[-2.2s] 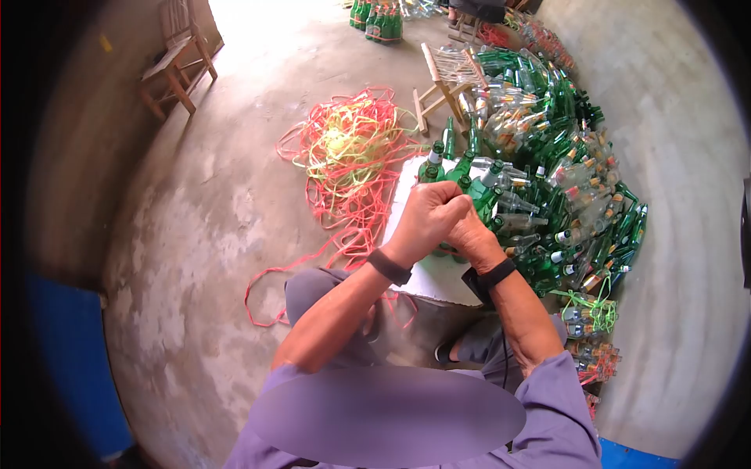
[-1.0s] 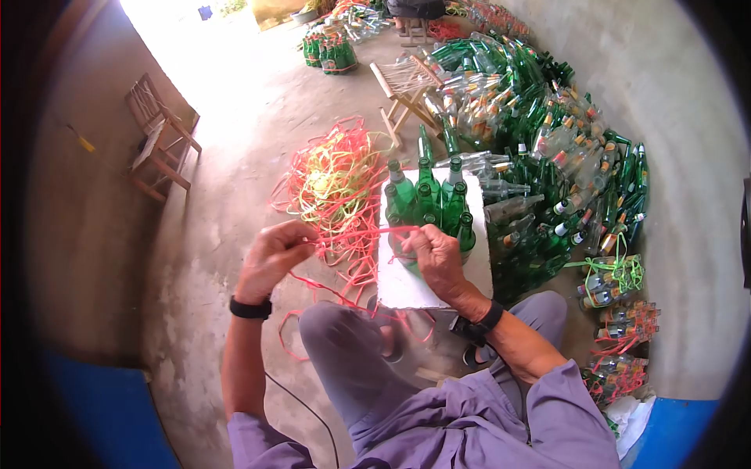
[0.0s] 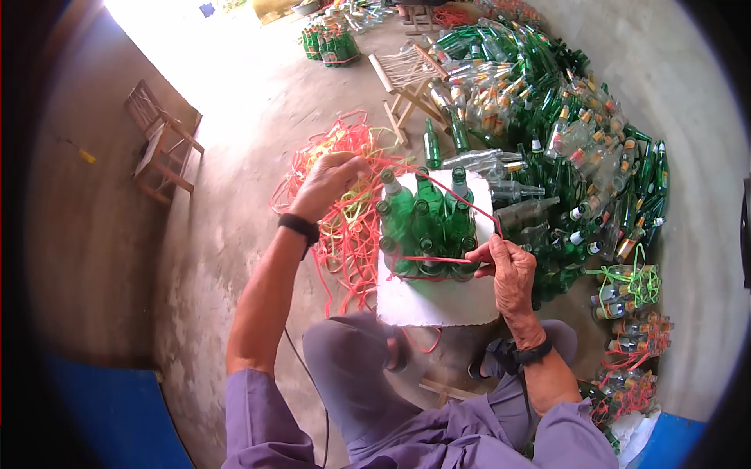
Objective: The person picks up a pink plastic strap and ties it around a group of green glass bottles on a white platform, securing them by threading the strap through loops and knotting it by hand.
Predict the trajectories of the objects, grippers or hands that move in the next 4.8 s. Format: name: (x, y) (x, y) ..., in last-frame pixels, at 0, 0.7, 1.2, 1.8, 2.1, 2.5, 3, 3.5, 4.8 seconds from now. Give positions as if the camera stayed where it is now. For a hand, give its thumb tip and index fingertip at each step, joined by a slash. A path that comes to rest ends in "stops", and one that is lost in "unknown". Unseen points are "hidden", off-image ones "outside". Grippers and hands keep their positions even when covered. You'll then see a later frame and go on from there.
pink plastic strap: (446, 188) (453, 170) (435, 174) (428, 260) (404, 281) (405, 288) (404, 290) (389, 277) (393, 284)
left hand: (364, 160)/(368, 175) (411, 158)/(405, 155) (370, 209)/(367, 218) (381, 301)/(380, 296) (405, 327)/(403, 323) (416, 376)/(421, 364) (437, 407)/(436, 408) (440, 250)/(456, 262) (471, 260)/(470, 267)
right hand: (496, 238)/(477, 251) (492, 234)/(485, 247) (482, 242)/(476, 252) (485, 257)/(477, 264) (454, 276)/(444, 289) (421, 309)/(413, 314) (423, 309)/(416, 316) (416, 333)/(416, 332) (409, 336)/(406, 334)

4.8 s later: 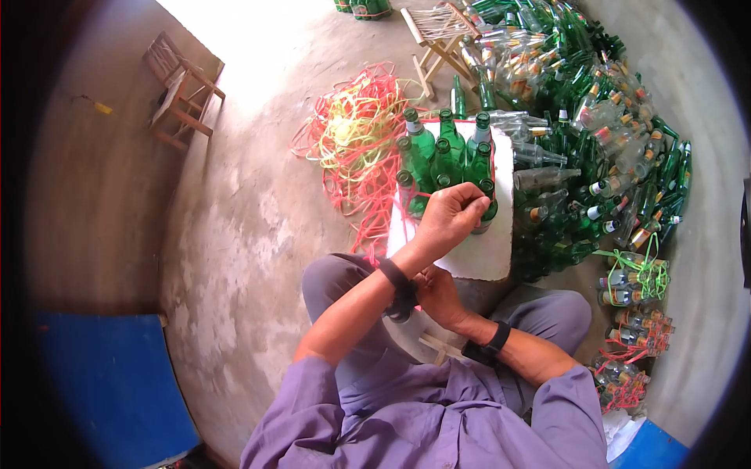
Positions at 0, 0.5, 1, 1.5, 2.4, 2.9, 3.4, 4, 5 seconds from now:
pink plastic strap: (406, 217) (414, 231) (413, 237) (414, 240) (414, 203) (420, 200) (417, 202) (411, 199) (401, 200)
left hand: (488, 200)/(487, 208) (416, 179)/(424, 190) (406, 201)/(406, 211) (405, 201)/(409, 207) (392, 196)/(403, 198) (414, 208)/(419, 213) (407, 204)/(417, 206) (391, 193)/(402, 193) (375, 184)/(387, 183)
right hand: (416, 276)/(413, 274) (419, 266)/(410, 275) (418, 265)/(413, 278) (417, 266)/(412, 277) (387, 318)/(378, 307) (370, 322)/(377, 302) (355, 320)/(365, 301) (349, 313)/(364, 297) (349, 314)/(355, 292)

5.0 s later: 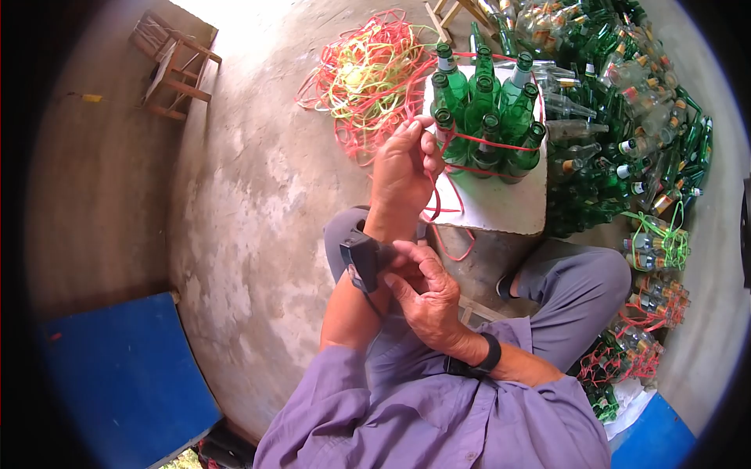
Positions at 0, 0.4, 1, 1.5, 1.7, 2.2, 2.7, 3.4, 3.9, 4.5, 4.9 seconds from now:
pink plastic strap: (446, 141) (439, 151) (426, 152) (414, 152) (415, 153) (411, 152) (410, 153) (413, 153) (417, 151) (420, 147) (419, 143)
left hand: (413, 122)/(428, 121) (385, 114)/(400, 109) (356, 107)/(366, 100) (351, 109)/(359, 101) (349, 109)/(358, 102) (354, 110)/(365, 101) (363, 109)/(376, 103) (369, 109)/(381, 105) (373, 110)/(388, 106) (378, 112)/(394, 108) (382, 114)/(397, 109)
right hand: (388, 278)/(396, 251) (387, 265)/(407, 239) (376, 265)/(385, 230) (361, 261)/(364, 228) (359, 266)/(359, 223) (357, 267)/(347, 227) (359, 261)/(346, 224) (363, 258)/(360, 228) (361, 269)/(369, 248) (359, 274)/(357, 250) (358, 275)/(360, 254)

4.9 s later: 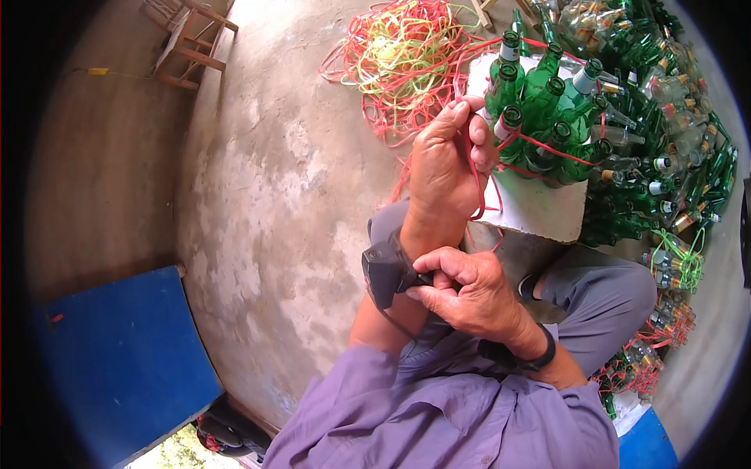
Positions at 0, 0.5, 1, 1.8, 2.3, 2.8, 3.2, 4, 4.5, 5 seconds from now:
pink plastic strap: (498, 148) (497, 148) (498, 148) (494, 149) (501, 149) (534, 134) (541, 136) (528, 127) stops
left hand: (456, 105)/(476, 102) (455, 105)/(477, 102) (464, 107)/(482, 108) (447, 101)/(468, 99) (462, 106)/(479, 105) (537, 151)/(547, 158) (540, 153)/(548, 159) (525, 133)/(542, 141) stops
right hand: (414, 294)/(417, 270) (417, 292)/(413, 269) (415, 294)/(419, 275) (430, 292)/(440, 269) (442, 283)/(448, 275) (439, 299)/(447, 293) (444, 299)/(454, 293) (438, 296)/(451, 267) (436, 289)/(441, 261) (433, 290)/(441, 260)

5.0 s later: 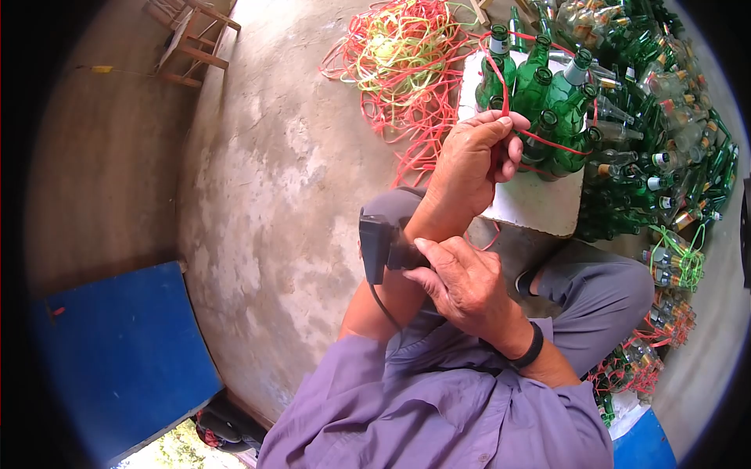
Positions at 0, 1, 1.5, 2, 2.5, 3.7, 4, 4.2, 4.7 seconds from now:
pink plastic strap: (507, 113) (497, 110) (495, 110) (491, 112) (490, 111) (491, 110) (477, 105) stops
left hand: (504, 120)/(522, 126) (494, 116)/(512, 122) (492, 116)/(511, 123) (490, 119)/(508, 124) (489, 119)/(507, 124) (491, 120)/(507, 125) (475, 112)/(494, 116) stops
right hand: (417, 274)/(423, 242) (417, 256)/(410, 241) (427, 272)/(398, 252) (421, 266)/(413, 256) (411, 272)/(409, 257) (421, 278)/(426, 267) (432, 285)/(434, 274) (435, 294)/(440, 283) (435, 291)/(435, 279)

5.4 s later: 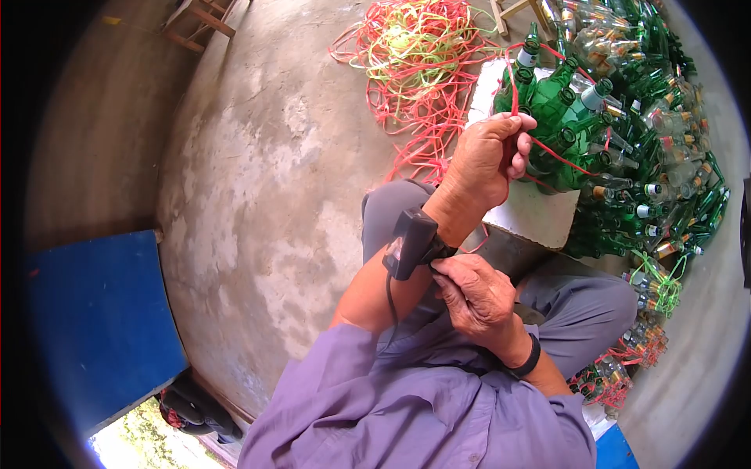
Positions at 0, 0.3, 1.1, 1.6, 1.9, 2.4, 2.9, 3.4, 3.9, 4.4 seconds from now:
pink plastic strap: (515, 113) (516, 111) (507, 106) (503, 104) (504, 103) (504, 103) (519, 141) (524, 140) (539, 133) (544, 148)
left hand: (515, 120)/(527, 127) (515, 115)/(529, 123) (506, 105)/(520, 111) (501, 103)/(517, 107) (502, 105)/(519, 110) (501, 104)/(519, 108) (493, 98)/(508, 102) (501, 103)/(518, 106) (535, 137)/(548, 145) (546, 164)/(556, 172)
right hand: (440, 276)/(442, 265) (443, 287)/(443, 275) (451, 317)/(445, 305) (457, 317)/(458, 307) (458, 296)/(464, 288) (458, 287)/(465, 275) (453, 287)/(465, 279) (489, 276)/(498, 268) (466, 247)/(459, 248) (460, 265)/(454, 259)

